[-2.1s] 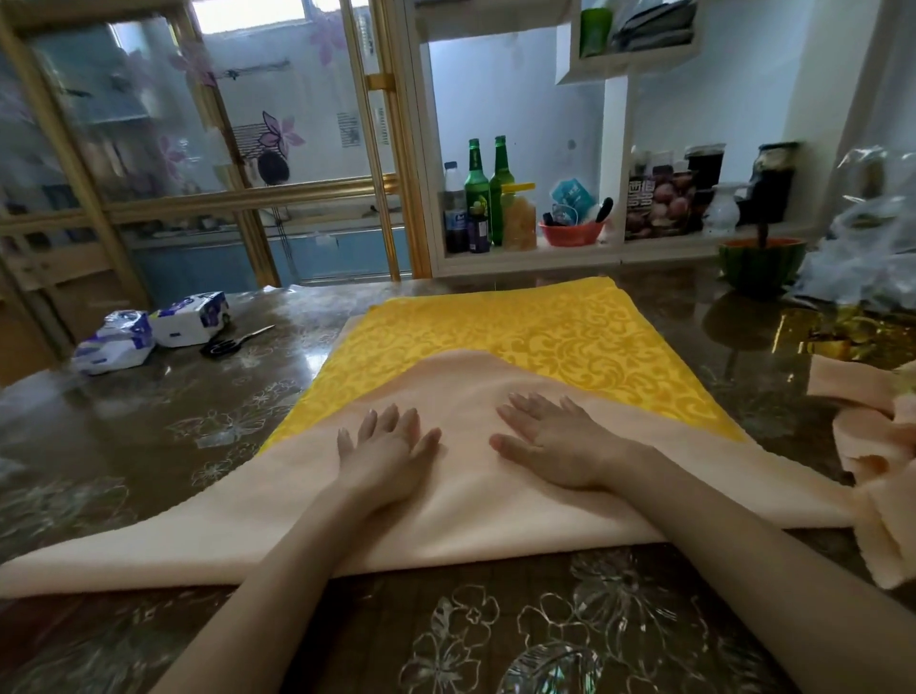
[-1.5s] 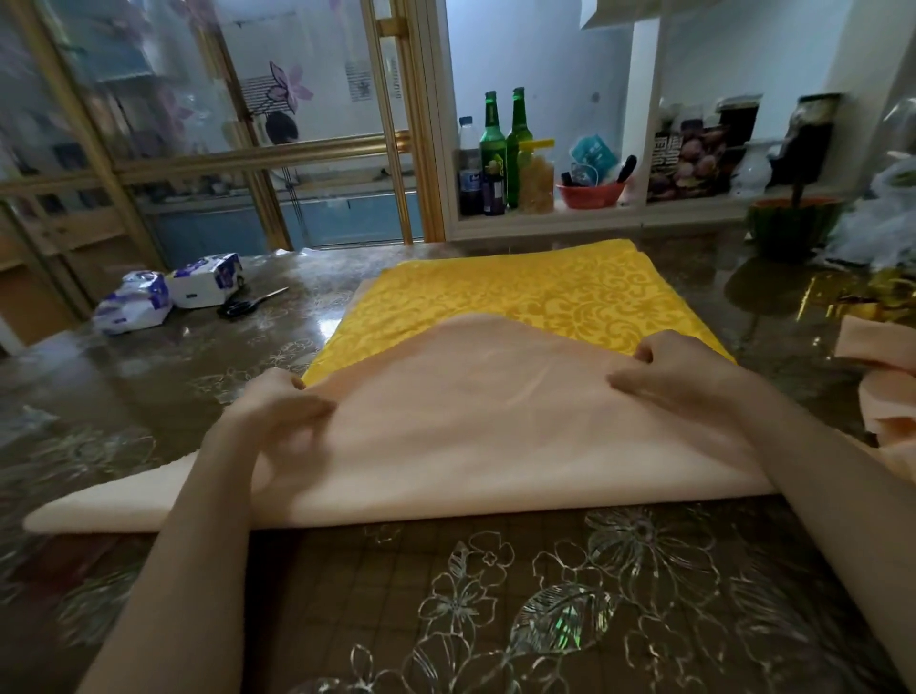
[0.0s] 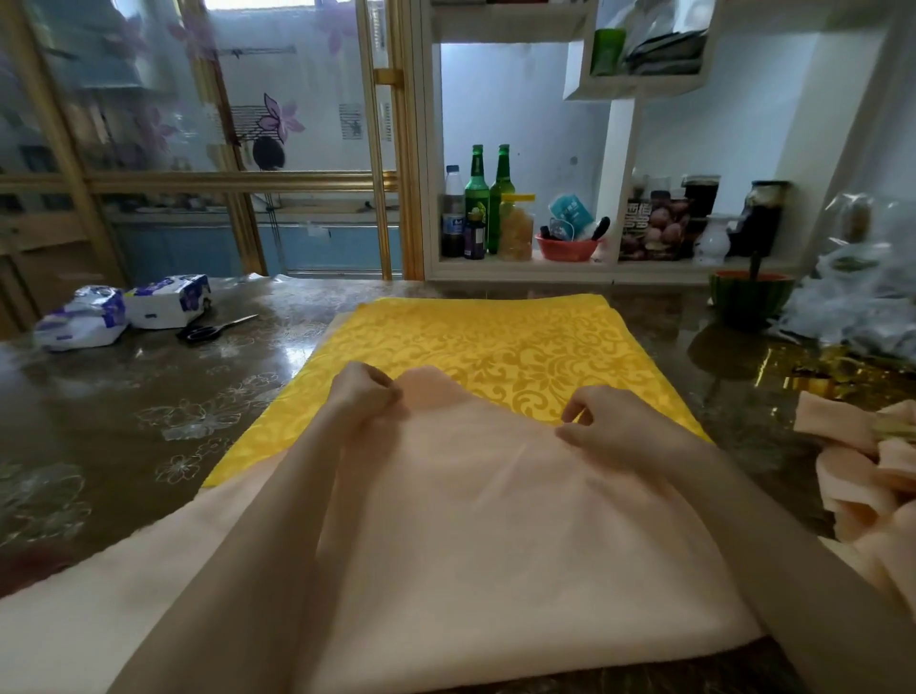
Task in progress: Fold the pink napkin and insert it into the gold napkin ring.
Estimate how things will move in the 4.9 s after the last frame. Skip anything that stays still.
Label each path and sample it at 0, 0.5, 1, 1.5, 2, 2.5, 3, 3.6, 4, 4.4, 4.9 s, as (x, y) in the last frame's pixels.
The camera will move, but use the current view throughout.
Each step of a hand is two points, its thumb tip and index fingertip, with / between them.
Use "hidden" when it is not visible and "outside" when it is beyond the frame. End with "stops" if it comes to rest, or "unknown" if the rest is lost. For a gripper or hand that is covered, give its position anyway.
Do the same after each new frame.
pink cloth napkin: (479, 544) (438, 532) (443, 556) (438, 562) (440, 557) (440, 561) (430, 548) (431, 560) (436, 550) (437, 557) (432, 558)
left hand: (396, 390)/(396, 391) (386, 386)/(399, 377) (395, 385)/(402, 378) (407, 409)/(407, 399) (410, 377)/(399, 390) (412, 402)/(401, 394) (400, 403)/(405, 403) (405, 425)/(407, 429) (401, 410)/(412, 406) (421, 415)/(415, 415) (416, 426)/(418, 402)
right hand: (549, 421)/(554, 412) (462, 398)/(468, 399) (459, 391)/(452, 387) (455, 398)/(448, 400) (451, 400)/(443, 397) (433, 407)/(440, 410) (434, 412)/(430, 408) (440, 424)/(431, 428) (445, 416)/(445, 406) (440, 422)/(443, 421) (439, 431)/(448, 400)

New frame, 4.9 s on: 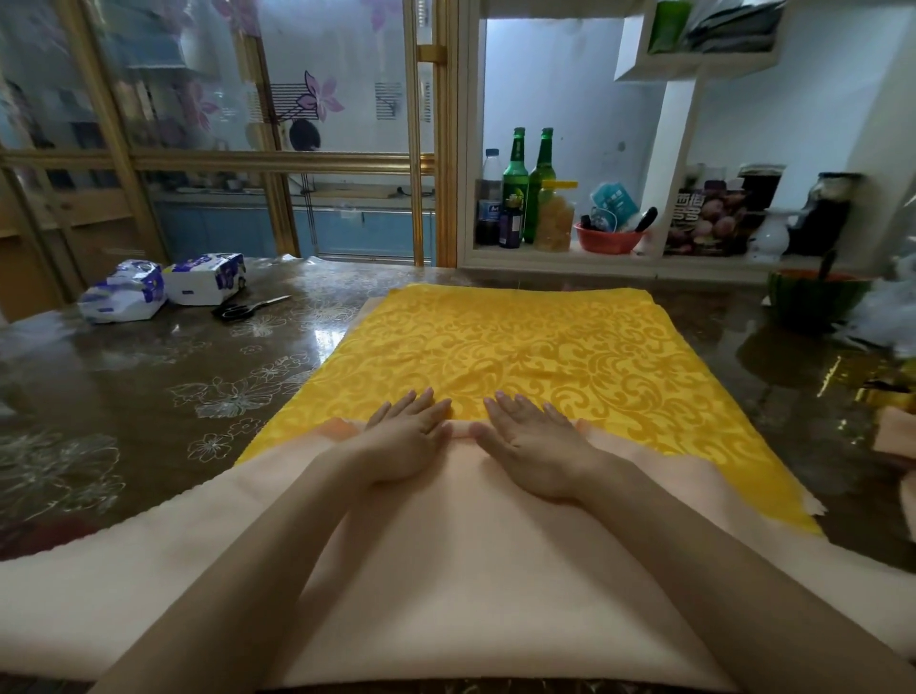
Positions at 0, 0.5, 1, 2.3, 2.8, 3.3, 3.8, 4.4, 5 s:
pink cloth napkin: (461, 558) (472, 559) (470, 558) (472, 566) (479, 552) (493, 567) (491, 567) (504, 557) (495, 554)
left hand: (450, 419)/(452, 393) (459, 427)/(449, 423) (460, 422)/(456, 405) (460, 445)/(451, 408) (431, 452)/(443, 443) (468, 461)/(462, 451) (478, 473)/(477, 432) (483, 478)/(476, 440) (486, 477)/(478, 439)
right hand: (475, 426)/(484, 393) (518, 432)/(512, 425) (476, 454)/(487, 395) (510, 470)/(501, 432) (535, 451)/(528, 427) (540, 480)/(540, 471) (512, 470)/(507, 431) (732, 535)/(760, 513) (732, 411)/(730, 407)

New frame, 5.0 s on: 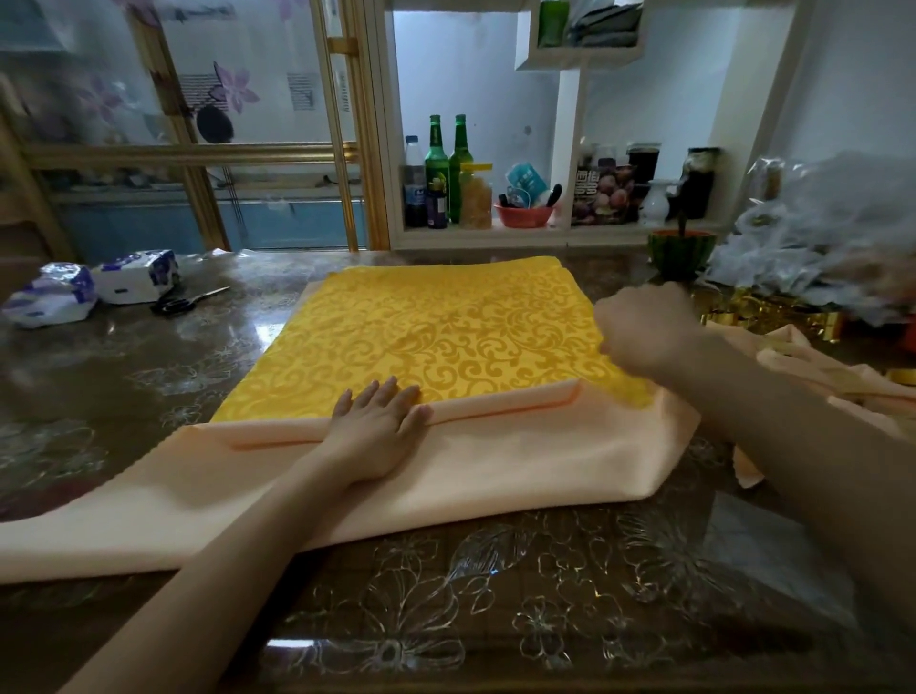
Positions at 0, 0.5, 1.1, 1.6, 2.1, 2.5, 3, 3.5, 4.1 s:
pink cloth napkin: (437, 461) (429, 468) (414, 478) (418, 474) (417, 482) (433, 475) (446, 476) (449, 486) (453, 486)
left hand: (424, 406)/(418, 382) (403, 406)/(406, 399) (409, 417)/(408, 421) (392, 422)/(397, 407) (413, 425)/(395, 432) (406, 432)/(384, 388) (396, 438)/(401, 425) (424, 452)/(411, 411) (426, 461)/(429, 443)
right hand: (591, 329)/(592, 327) (446, 402)/(442, 397) (424, 417)/(437, 417) (450, 423)/(446, 422) (418, 419)/(429, 418) (462, 437)/(456, 398) (504, 425)/(487, 417) (476, 441)/(475, 426) (480, 461)/(474, 447)

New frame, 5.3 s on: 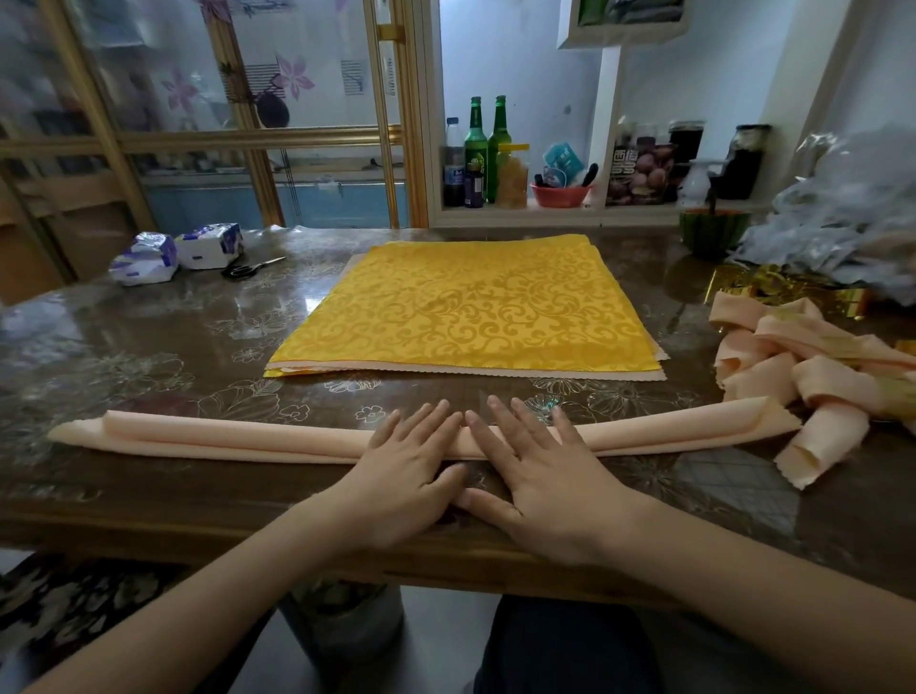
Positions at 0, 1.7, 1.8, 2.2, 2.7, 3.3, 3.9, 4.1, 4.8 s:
pink cloth napkin: (461, 441) (442, 477) (442, 472) (449, 449) (433, 429) (468, 374) (478, 393) (481, 401) (498, 389)
right hand: (463, 494)/(464, 405) (451, 462)/(446, 472) (465, 466)/(453, 460) (451, 455)/(443, 426) (451, 416)/(442, 402) (514, 360)/(503, 358) (485, 363)/(498, 349) (477, 390)/(504, 355) (514, 397)/(509, 379)

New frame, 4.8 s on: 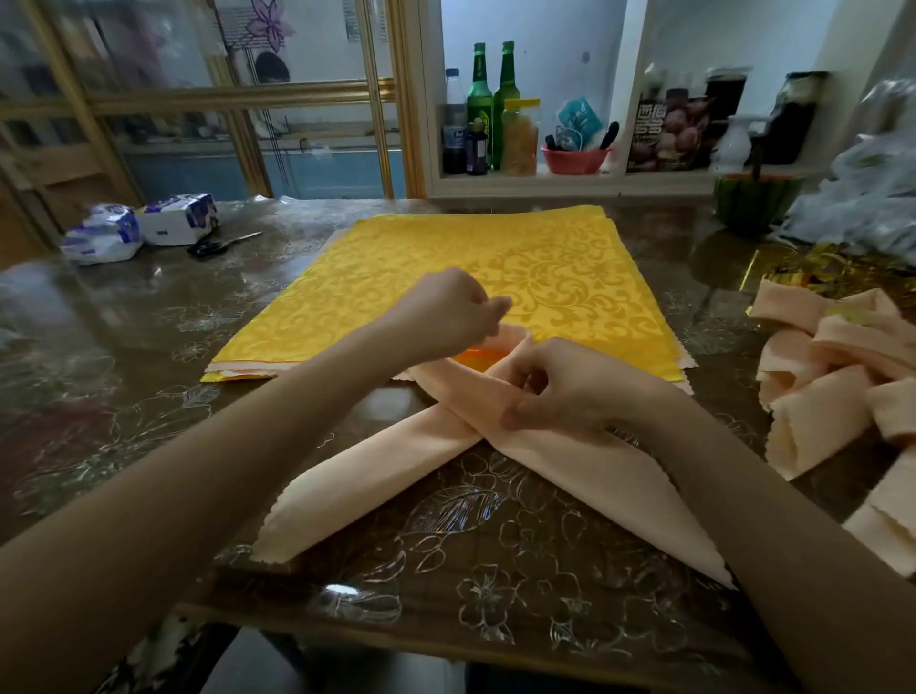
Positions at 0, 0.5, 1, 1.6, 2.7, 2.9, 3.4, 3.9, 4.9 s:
pink cloth napkin: (475, 405) (487, 399) (485, 391) (480, 399) (492, 328) (468, 357) (448, 345) (441, 351) (448, 363)
gold napkin ring: hidden hidden hidden hidden (896, 247) (630, 305) (560, 357) (539, 361) (503, 350)
left hand: (512, 298)/(492, 340) (512, 312)/(507, 331) (444, 411)/(443, 416) (497, 408)/(494, 346) (504, 324)/(487, 310) (487, 341)/(507, 288) (527, 359)/(535, 322) (529, 357)/(531, 350) (519, 372)/(537, 316)
right hand: (495, 416)/(490, 391) (494, 413)/(485, 388) (488, 391)/(502, 355) (545, 341)/(555, 328) (884, 261)/(875, 256) (624, 319)/(616, 315) (545, 319)/(557, 359) (534, 355)/(526, 352) (532, 329)/(534, 343)

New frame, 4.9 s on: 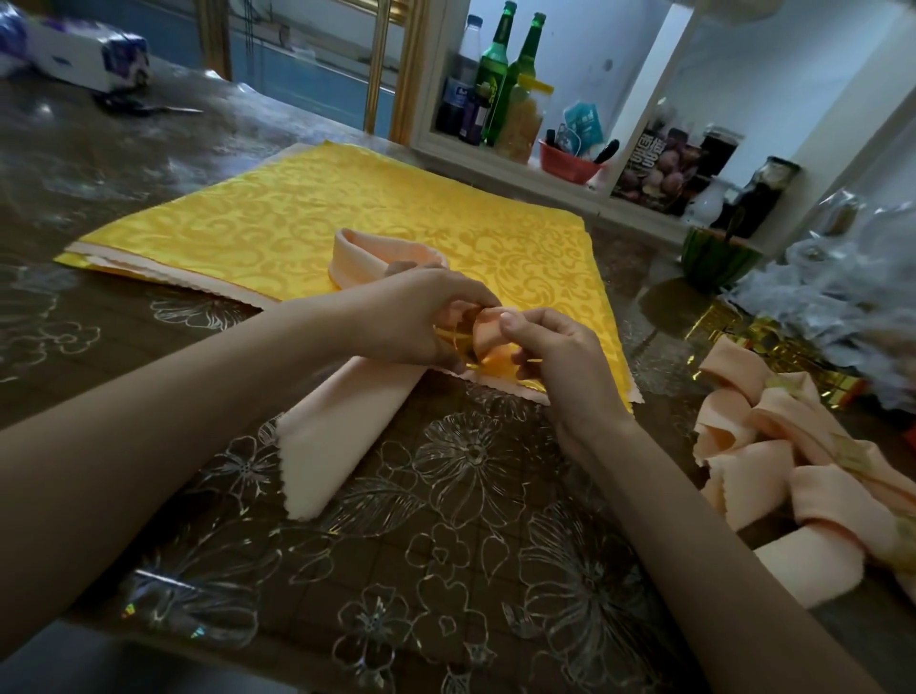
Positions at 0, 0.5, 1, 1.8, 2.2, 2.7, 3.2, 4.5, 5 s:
pink cloth napkin: (394, 329) (419, 335) (415, 323) (412, 318) (401, 318) (402, 334) (469, 313) (457, 282) (443, 293)
gold napkin ring: (461, 332) (450, 302) (453, 317) (447, 321) (466, 311) (472, 318) (437, 292) (496, 273) (479, 292)
left hand: (470, 361)/(506, 305) (453, 323)/(476, 265) (453, 212)/(449, 213) (447, 254)/(413, 269) (437, 288)/(428, 283) (463, 298)/(490, 262) (453, 325)/(475, 267) unknown
right hand: (500, 318)/(499, 335) (532, 358)/(519, 334) (468, 312)/(440, 311) (459, 321)/(447, 337) (478, 307)/(462, 334) (463, 318)/(459, 323) (504, 290)/(518, 319) (548, 238)/(547, 234) (543, 284)/(542, 237)

